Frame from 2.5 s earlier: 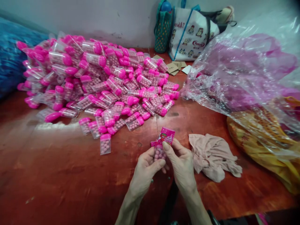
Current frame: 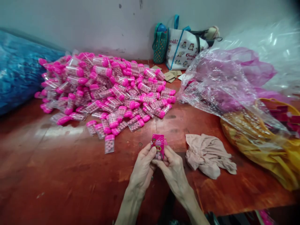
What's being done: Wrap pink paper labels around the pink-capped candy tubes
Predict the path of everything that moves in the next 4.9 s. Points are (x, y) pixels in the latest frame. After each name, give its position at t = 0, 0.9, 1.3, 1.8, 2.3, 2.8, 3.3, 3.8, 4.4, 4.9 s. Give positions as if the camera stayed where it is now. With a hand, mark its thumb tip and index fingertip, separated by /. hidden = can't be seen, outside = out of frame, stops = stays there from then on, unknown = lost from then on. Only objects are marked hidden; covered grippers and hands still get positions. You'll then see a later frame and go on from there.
pink-capped candy tube: (158, 151) (154, 155) (153, 154) hidden hidden hidden hidden hidden hidden hidden
pink printed label: (158, 145) (154, 154) (153, 154) hidden hidden hidden hidden hidden hidden hidden
left hand: (158, 147)/(160, 144) (154, 159)/(155, 148) (153, 158)/(155, 148) unknown
right hand: (155, 160)/(154, 155) (153, 165)/(147, 152) (152, 164)/(146, 156) (198, 160)/(199, 150) (207, 165)/(206, 156) (209, 160)/(204, 161) (184, 154)/(185, 152) (161, 151)/(161, 154) (165, 149)/(162, 149) (174, 149)/(171, 149)

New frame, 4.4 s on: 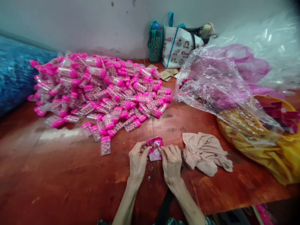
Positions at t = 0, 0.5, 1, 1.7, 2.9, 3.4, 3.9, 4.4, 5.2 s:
pink printed label: (155, 146) (160, 147) (160, 148) (161, 148) (164, 145) (160, 149) (157, 152) (158, 152) (156, 153)
left hand: (149, 147)/(149, 144) (149, 146)/(146, 141) (155, 148)/(154, 146) (155, 148)/(154, 149) (154, 140)/(157, 138) (160, 145)/(160, 143) (157, 148)/(156, 152) (156, 147)/(157, 152) (148, 145)/(154, 149)
right hand: (161, 149)/(159, 149) (170, 149)/(167, 148) (170, 149)/(166, 148) (165, 150)/(165, 150) (173, 146)/(170, 148) (163, 153)/(161, 155) (162, 154)/(162, 166) (159, 154)/(159, 151) (164, 152)/(161, 161)

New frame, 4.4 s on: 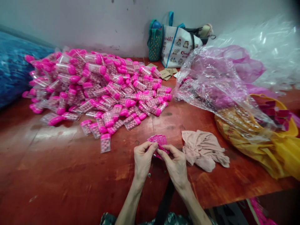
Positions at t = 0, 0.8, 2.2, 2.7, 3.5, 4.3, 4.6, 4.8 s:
pink-capped candy tube: (133, 123) (133, 123) (133, 123) (136, 129) (135, 133) stops
pink printed label: (159, 149) (157, 150) (120, 155) (113, 151) (113, 152) (121, 153) stops
left hand: (157, 144)/(158, 148) (149, 142)/(155, 146) (118, 151)/(117, 146) (107, 146)/(110, 145) (114, 148)/(112, 146) (125, 152)/(121, 150) stops
right hand: (160, 150)/(160, 148) (165, 149)/(162, 157) (129, 138)/(129, 145) (132, 138)/(131, 133) (130, 138)/(127, 141) (130, 146)/(129, 146) (129, 145)/(130, 142) (124, 155)/(126, 154)

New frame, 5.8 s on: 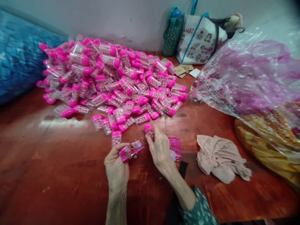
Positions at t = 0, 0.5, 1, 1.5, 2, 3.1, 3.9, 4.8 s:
pink-capped candy tube: (150, 133) (155, 145) (161, 145) (162, 152) (163, 157) (148, 151) (142, 152) (143, 147)
pink printed label: (131, 151) (134, 152) (139, 153) (142, 154) (145, 158) (131, 144) (130, 145) (138, 142)
left hand: (131, 149)/(127, 146) (134, 149)/(131, 145) (138, 151)/(136, 146) (140, 153)/(139, 147) (143, 154)/(142, 149) (142, 146)/(144, 143) (137, 150)/(144, 146) (142, 147)/(148, 144)
right hand: (150, 136)/(152, 124) (154, 151)/(149, 138) (160, 150)/(155, 139) (160, 158)/(153, 147) (163, 167)/(155, 153) (147, 157)/(147, 154) (142, 160)/(140, 159) (144, 156)/(143, 157)

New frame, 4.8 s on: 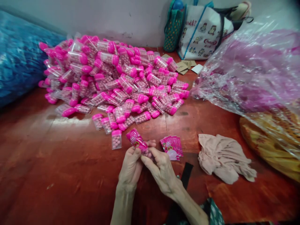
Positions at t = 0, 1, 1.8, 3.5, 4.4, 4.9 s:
pink-capped candy tube: (142, 147) (145, 144) (149, 145) hidden hidden hidden
pink printed label: (137, 141) (143, 141) (147, 143) hidden hidden hidden
pink-capped candy tube: (117, 139) (117, 139) (117, 139) (117, 139) (139, 142) (140, 142)
left hand: (141, 147)/(147, 144) (147, 147)/(149, 151) (152, 150)/(157, 148) unknown
right hand: (144, 156)/(142, 157) (144, 154)/(146, 152) (148, 155)/(153, 161) (205, 154)/(208, 157) (171, 149)/(168, 147) (173, 155)/(169, 149)

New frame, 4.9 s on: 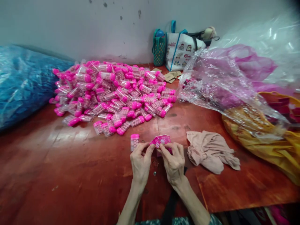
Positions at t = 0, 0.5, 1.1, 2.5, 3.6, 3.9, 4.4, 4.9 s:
pink-capped candy tube: (135, 142) (135, 142) (135, 142) (135, 142) (135, 142) (138, 141) (141, 156) (140, 157)
pink printed label: (160, 144) (158, 153) (157, 154) (152, 156) (119, 158) (120, 155) (124, 153) (128, 151)
left hand: (152, 147)/(152, 145) (153, 148)/(153, 147) (155, 146)/(152, 149) (148, 148)/(148, 149) (111, 152)/(107, 153) (112, 151)/(108, 151) (117, 148)/(115, 149) (124, 146)/(122, 145)
right hand: (162, 150)/(158, 145) (161, 152)/(158, 155) (160, 150)/(161, 162) (155, 153)/(156, 162) (137, 146)/(139, 139) (138, 146)/(139, 135) (137, 162)/(137, 150) (139, 161)/(134, 151)

